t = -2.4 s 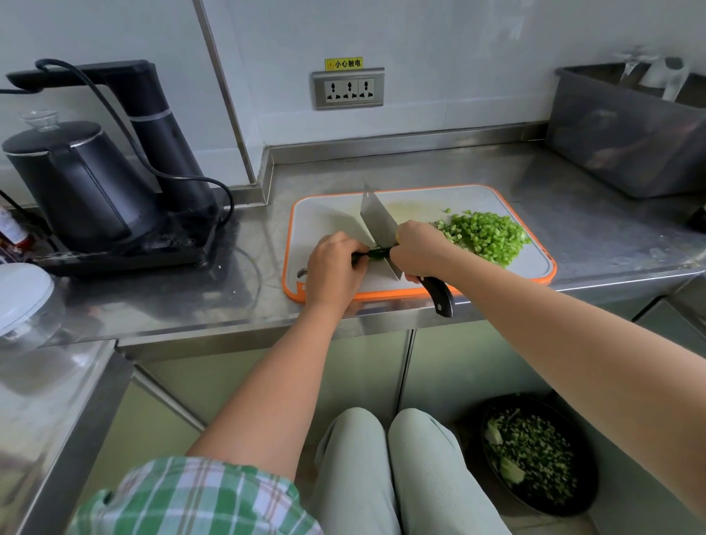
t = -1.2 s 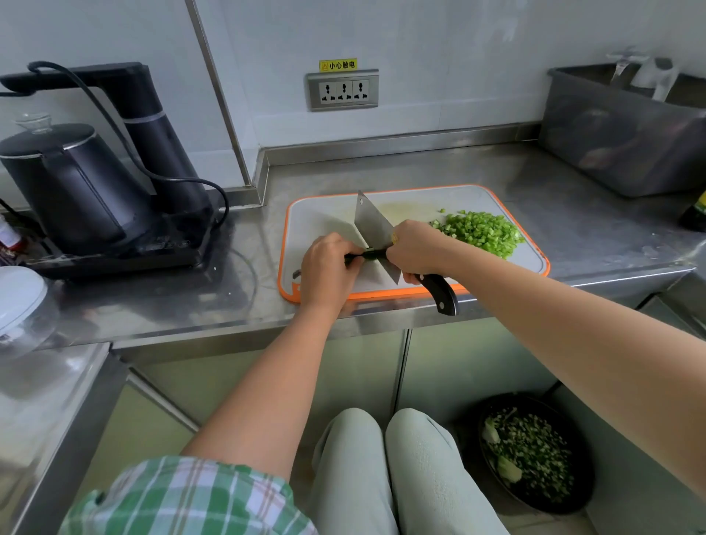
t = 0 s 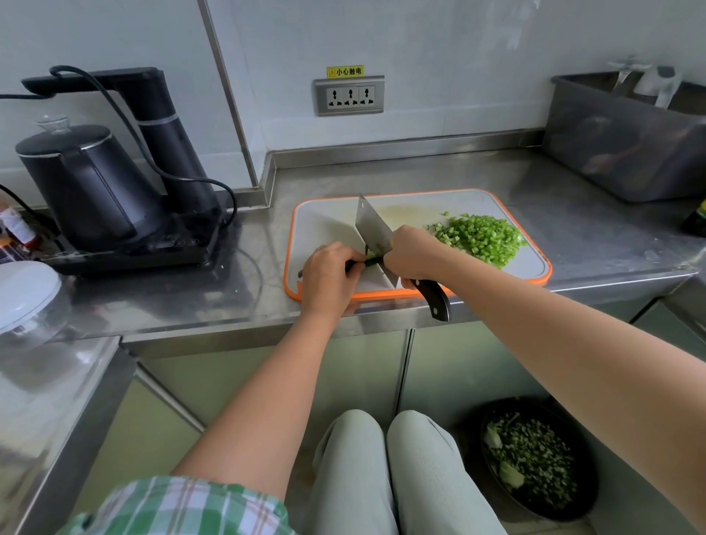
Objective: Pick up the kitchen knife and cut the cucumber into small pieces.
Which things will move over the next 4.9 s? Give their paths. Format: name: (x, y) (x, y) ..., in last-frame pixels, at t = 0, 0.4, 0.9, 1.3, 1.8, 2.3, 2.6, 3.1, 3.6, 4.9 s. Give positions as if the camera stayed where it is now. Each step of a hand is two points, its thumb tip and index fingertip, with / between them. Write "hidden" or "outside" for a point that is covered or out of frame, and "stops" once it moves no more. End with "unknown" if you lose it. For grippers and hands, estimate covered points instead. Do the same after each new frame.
cleaver with black handle: (379, 239) (385, 232) (378, 235) (376, 239) (380, 235) (381, 234) (375, 238) (387, 238) (417, 226) (403, 235)
bunch of cucumber strips: (354, 264) (353, 263) (353, 261) (354, 263) (353, 264) (355, 264) (354, 264) (355, 263) (379, 257) (379, 260)
left hand: (357, 264)/(361, 262) (355, 267)/(358, 260) (355, 264)/(356, 262) (355, 263)/(361, 264) (354, 264)/(361, 264) (353, 265)/(359, 267) (354, 263)/(361, 264) (358, 263)/(361, 265) (388, 261)/(389, 247) (383, 260)/(389, 260)
right hand: (403, 260)/(399, 265) (404, 251)/(401, 257) (402, 258)/(396, 262) (401, 261)/(396, 263) (404, 262)/(401, 266) (405, 259)/(402, 264) (401, 262)/(395, 267) (409, 256)/(407, 263) (438, 249)/(435, 257) (428, 260)/(424, 266)

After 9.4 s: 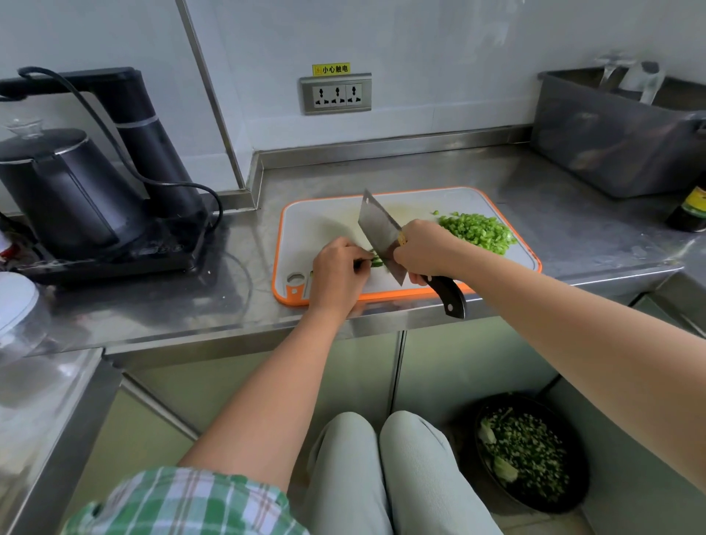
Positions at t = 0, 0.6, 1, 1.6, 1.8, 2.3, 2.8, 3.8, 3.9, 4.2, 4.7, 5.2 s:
cleaver with black handle: (387, 237) (386, 233) (381, 240) (383, 240) (383, 233) (383, 238) (375, 242) (378, 238) (374, 243) (373, 242) (368, 243) (373, 238)
bunch of cucumber strips: (368, 261) (361, 259) (358, 262) (359, 262) (359, 261) (358, 262) (355, 263) (357, 263) (355, 264) stops
left hand: (361, 263)/(370, 259) (363, 263)/(367, 259) (364, 263)/(367, 259) (361, 263)/(365, 259) (361, 261)/(365, 258) (362, 263)/(365, 260) (361, 264)/(366, 263) (357, 260)/(363, 259) (357, 262)/(364, 261) (359, 264)/(361, 254) (353, 258)/(356, 262) (355, 255)/(355, 258)
right hand: (412, 260)/(408, 268) (411, 264)/(407, 268) (405, 261)/(403, 266) (406, 262)/(405, 268) (407, 262)/(404, 265) (407, 263)/(405, 269) (398, 261)/(397, 266) (399, 264)/(397, 267) (398, 264)/(396, 267) (394, 261)/(392, 265) (389, 263)/(389, 266) (395, 263)/(392, 267)

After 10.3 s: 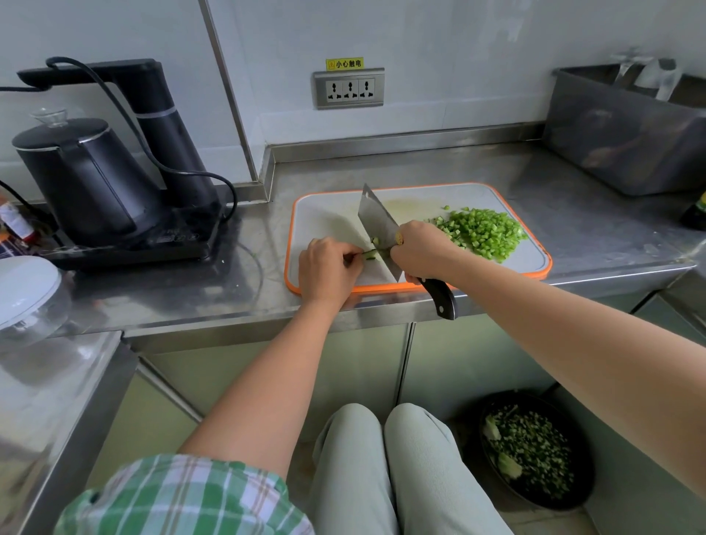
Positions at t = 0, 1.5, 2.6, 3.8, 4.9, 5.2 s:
cleaver with black handle: (384, 232) (377, 233) (375, 232) (366, 238) (365, 240) (381, 220)
left hand: (356, 255)/(362, 255) (356, 256)/(361, 256) (354, 256)/(360, 254) (349, 257)/(357, 256) (351, 257)/(354, 256) (334, 249)/(336, 235)
right hand: (406, 250)/(406, 255) (400, 253)/(396, 258) (396, 248)/(393, 255) (393, 259)/(388, 264) (388, 259)/(385, 264) (398, 238)/(392, 247)

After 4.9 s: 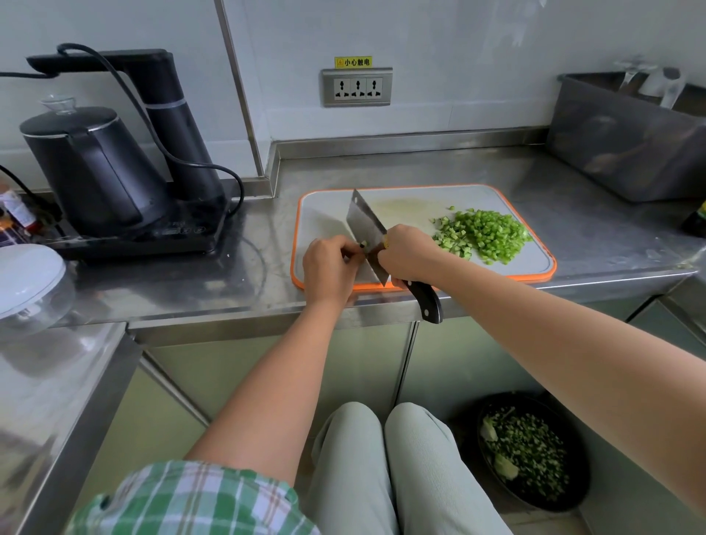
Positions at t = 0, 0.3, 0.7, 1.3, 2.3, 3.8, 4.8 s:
cleaver with black handle: (373, 237) (390, 218) (387, 240) (411, 236) (434, 209) (379, 234) (319, 234)
bunch of cucumber strips: (361, 252) (377, 252) hidden hidden hidden hidden hidden
left hand: (357, 255)/(360, 254) (341, 245)/(343, 231) (335, 245)/(341, 247) (360, 242)/(370, 236) (430, 181)/(436, 225) (362, 203)/(393, 227) (322, 234)/(318, 232)
right hand: (395, 257)/(392, 262) (406, 237)/(400, 245) (394, 257)/(397, 265) (421, 253)/(423, 259) (439, 224)/(446, 226) (382, 213)/(373, 197) (381, 215)/(375, 219)

